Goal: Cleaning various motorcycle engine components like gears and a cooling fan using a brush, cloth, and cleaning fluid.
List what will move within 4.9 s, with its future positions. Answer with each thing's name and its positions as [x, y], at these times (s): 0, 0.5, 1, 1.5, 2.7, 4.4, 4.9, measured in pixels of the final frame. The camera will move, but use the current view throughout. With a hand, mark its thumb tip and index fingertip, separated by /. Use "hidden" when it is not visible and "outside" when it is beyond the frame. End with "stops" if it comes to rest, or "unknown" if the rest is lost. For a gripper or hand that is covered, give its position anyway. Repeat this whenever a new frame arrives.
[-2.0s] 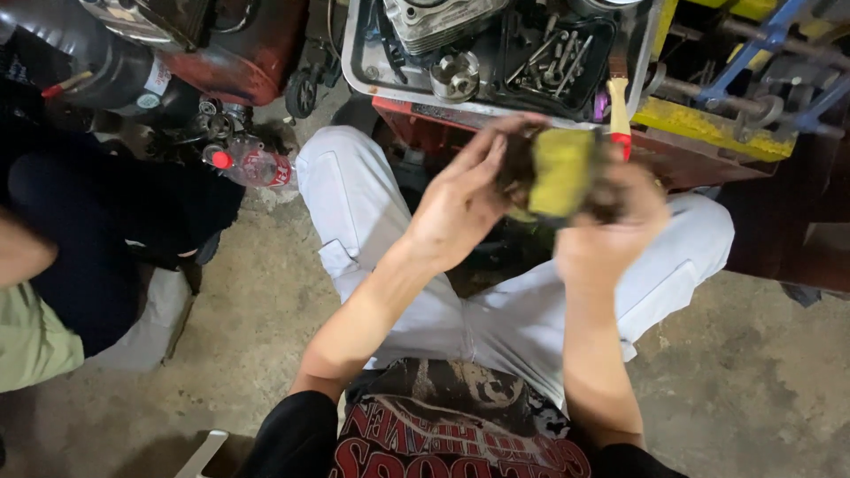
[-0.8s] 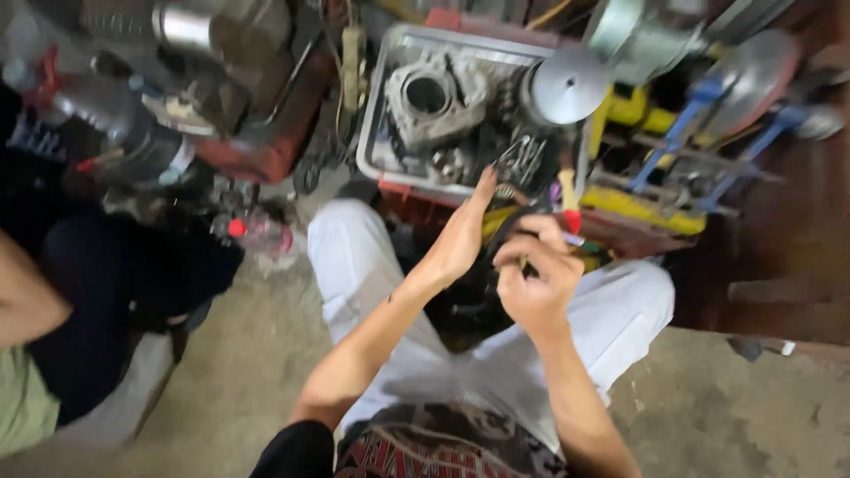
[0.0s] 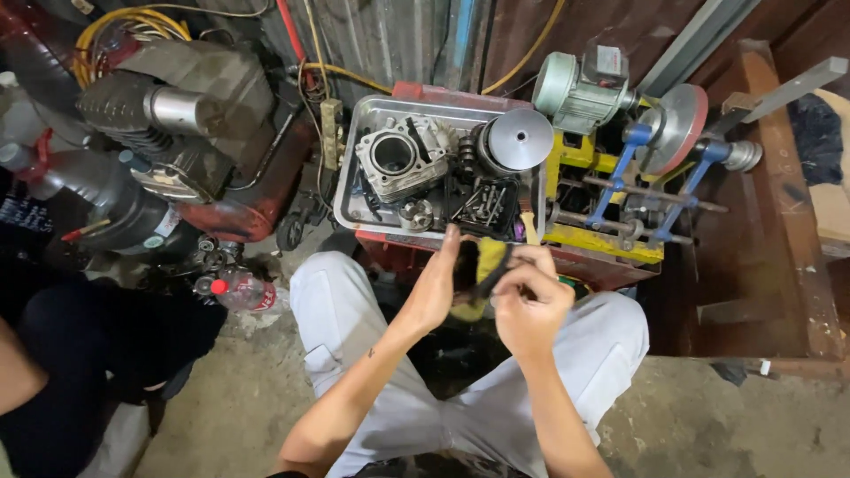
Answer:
yellow cloth with dark edge: [485, 276] [467, 274] [471, 282] [481, 281] [636, 321] [731, 273] hidden
small dark metal gear: [466, 263] [464, 251] [464, 255] hidden [504, 289] [479, 289] [441, 249]
left hand: [458, 228]/[465, 231] [455, 229]/[488, 246] [452, 227]/[493, 253] [460, 234]/[494, 268] [494, 264]/[529, 294] [487, 278]/[500, 285] [413, 234]/[457, 227]
right hand: [506, 278]/[496, 300] [482, 293]/[470, 317] [485, 292]/[472, 323] [489, 296]/[477, 325] [667, 334]/[656, 297] [725, 275]/[724, 312] [549, 235]/[539, 220]

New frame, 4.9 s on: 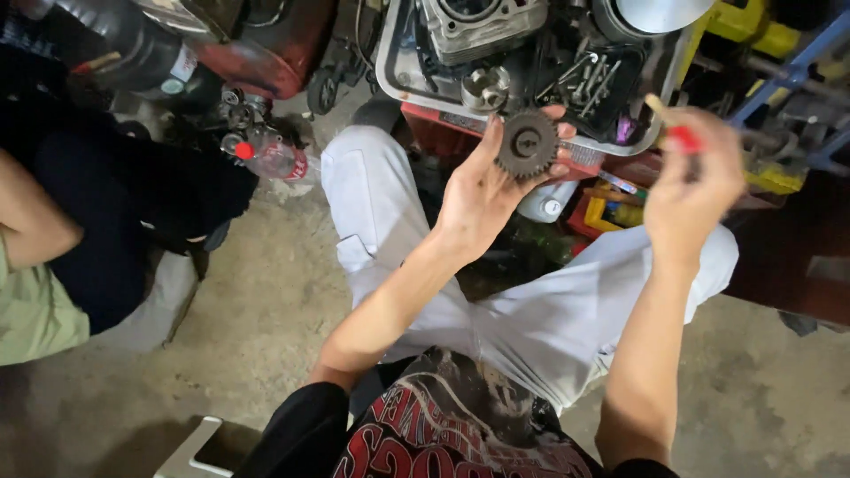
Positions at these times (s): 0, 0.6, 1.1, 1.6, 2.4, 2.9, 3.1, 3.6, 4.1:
small dark metal gear: [527, 143] [538, 143] [535, 144] [545, 149] [550, 151] [550, 145] [548, 145] [542, 150] [591, 99]
wooden brush with red tip: [667, 117] [700, 175] [681, 170] [668, 183] [651, 194] [641, 219] [670, 232] [695, 204] [742, 211]
left hand: [494, 117]/[557, 113] [500, 117]/[568, 115] [496, 111]/[577, 129] [509, 112]/[583, 133] [512, 125]/[570, 126] [511, 129]/[566, 121] [506, 125]/[564, 117] [506, 131]/[555, 126] [592, 102]/[614, 76]
right hand: [686, 141]/[679, 115] [738, 193]/[767, 198] [725, 200]/[735, 198] [723, 208]/[732, 204] [706, 223]/[701, 217] [719, 232]/[711, 234] [723, 247]/[742, 257] [739, 225]/[742, 221] [794, 242]/[797, 228]

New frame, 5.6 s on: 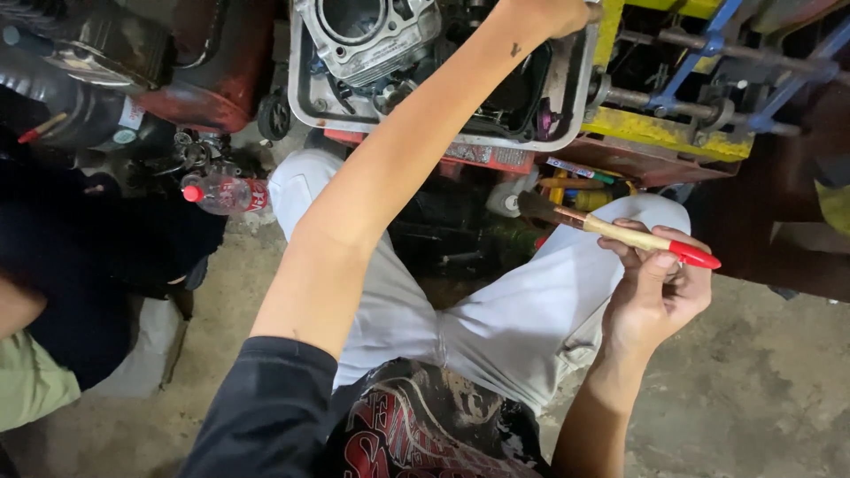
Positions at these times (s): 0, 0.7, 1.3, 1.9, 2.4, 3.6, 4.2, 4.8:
wooden brush with red tip: [618, 232] [640, 240] [659, 269] [518, 331] [543, 330] [499, 344] [522, 353] [524, 345]
round finned metal cooling fan: hidden hidden [438, 172] [457, 184] [457, 182] [499, 196] [495, 200] [513, 208]
right hand: [663, 254]/[656, 235] [693, 257]/[680, 238] [681, 275]/[701, 250] [494, 344]/[489, 319] [536, 330]/[506, 306] [461, 291]/[503, 322] [476, 301]/[506, 311] [478, 308]/[513, 328]

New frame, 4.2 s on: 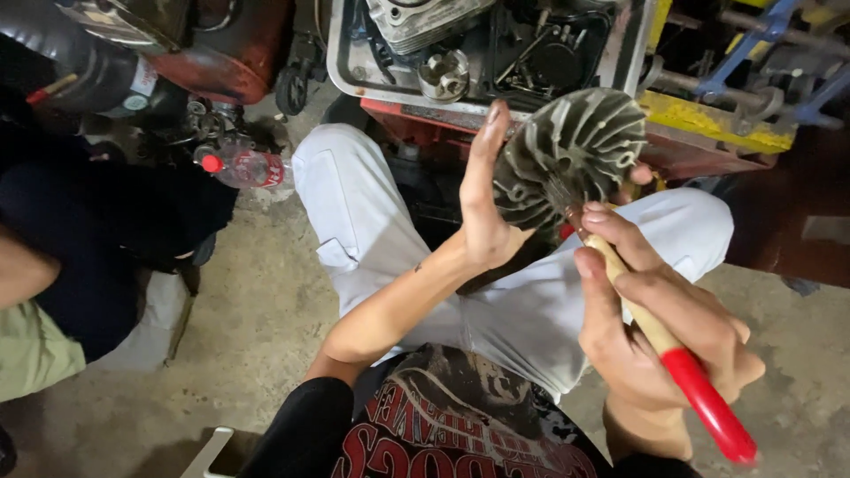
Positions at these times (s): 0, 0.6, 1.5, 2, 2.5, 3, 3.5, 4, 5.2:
wooden brush with red tip: [637, 303] [639, 296] [666, 302] [667, 303] [680, 294] [666, 320] [671, 302] [784, 301] [715, 88]
round finned metal cooling fan: [570, 162] [582, 174] [578, 174] [580, 178] [577, 184] [578, 167] [574, 168] [573, 176] [558, 78]
left hand: [527, 176]/[500, 119] [499, 139]/[513, 110] [516, 154]/[557, 160] [523, 185]/[535, 151] [550, 209]/[530, 155] [501, 133]/[520, 161] [505, 142]/[549, 135] [506, 143]/[515, 172] [497, 41]/[532, 30]
right hand: [583, 251]/[620, 260] [582, 259]/[627, 277] [627, 254]/[669, 275] [626, 255]/[665, 272] [616, 247]/[671, 264] [612, 247]/[669, 275] [631, 235]/[664, 256] [743, 236]/[795, 279] [645, 48]/[704, 60]

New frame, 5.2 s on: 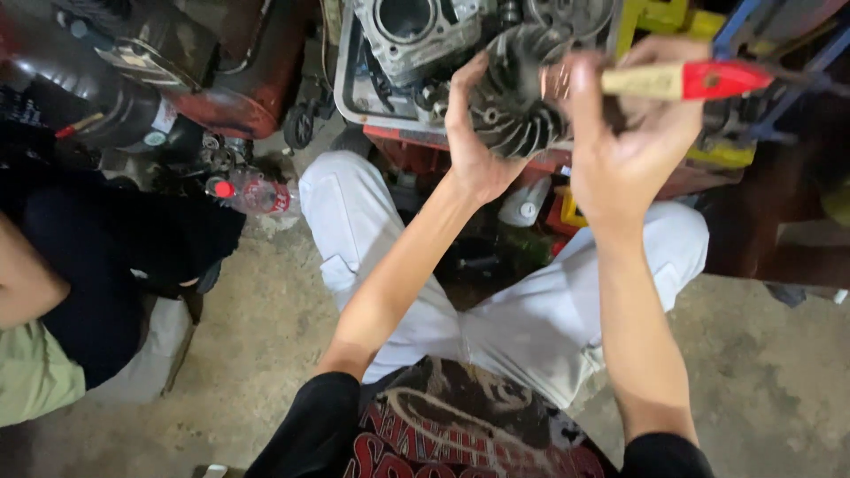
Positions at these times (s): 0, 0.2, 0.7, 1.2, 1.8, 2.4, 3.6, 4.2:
wooden brush with red tip: [640, 82] [675, 62] [656, 86] [644, 95] [668, 131] [612, 138] [554, 81] [561, 122]
round finned metal cooling fan: [529, 93] [521, 92] [515, 98] [523, 96] [529, 97] [531, 99] [458, 105] [463, 117]
left hand: [476, 63]/[505, 56] [474, 65]/[503, 61] [467, 63]/[505, 60] [477, 60]/[503, 67] [503, 37]/[560, 77] [508, 43]/[537, 64] [405, 69]/[474, 63] [416, 79]/[485, 73]
right hand: [586, 56]/[628, 61] [615, 44]/[665, 45] [587, 76]/[632, 72] [586, 85]/[628, 81] [603, 116]/[630, 115] [589, 132]/[584, 129] [556, 78]/[544, 73] [587, 128]/[541, 88]

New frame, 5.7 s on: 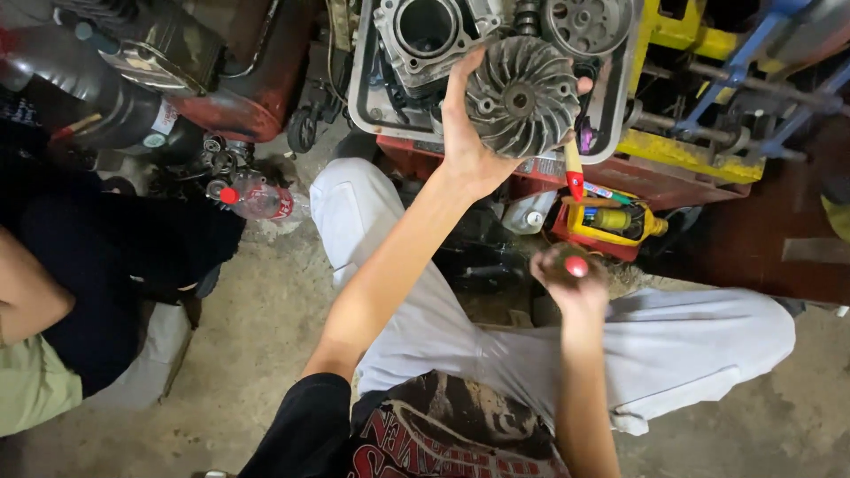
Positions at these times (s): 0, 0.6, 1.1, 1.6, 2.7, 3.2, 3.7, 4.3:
round finned metal cooling fan: [521, 98] [555, 110] [545, 105] [541, 111] [549, 116] [562, 113] [552, 105] [546, 108]
red-capped bottle of green fluid: [568, 270] [677, 86] [603, 73] [582, 77] hidden hidden [672, 81] [748, 114]
left hand: [480, 52]/[546, 58] [520, 61]/[557, 72] [525, 50]/[561, 59] [523, 54]/[553, 74] [524, 58]/[568, 68] [526, 59]/[575, 66] [508, 55]/[567, 50] [504, 51]/[605, 68]
right hand: [583, 256]/[576, 248] [697, 46]/[696, 23] [615, 29]/[614, 33] [592, 29]/[632, 12] unknown

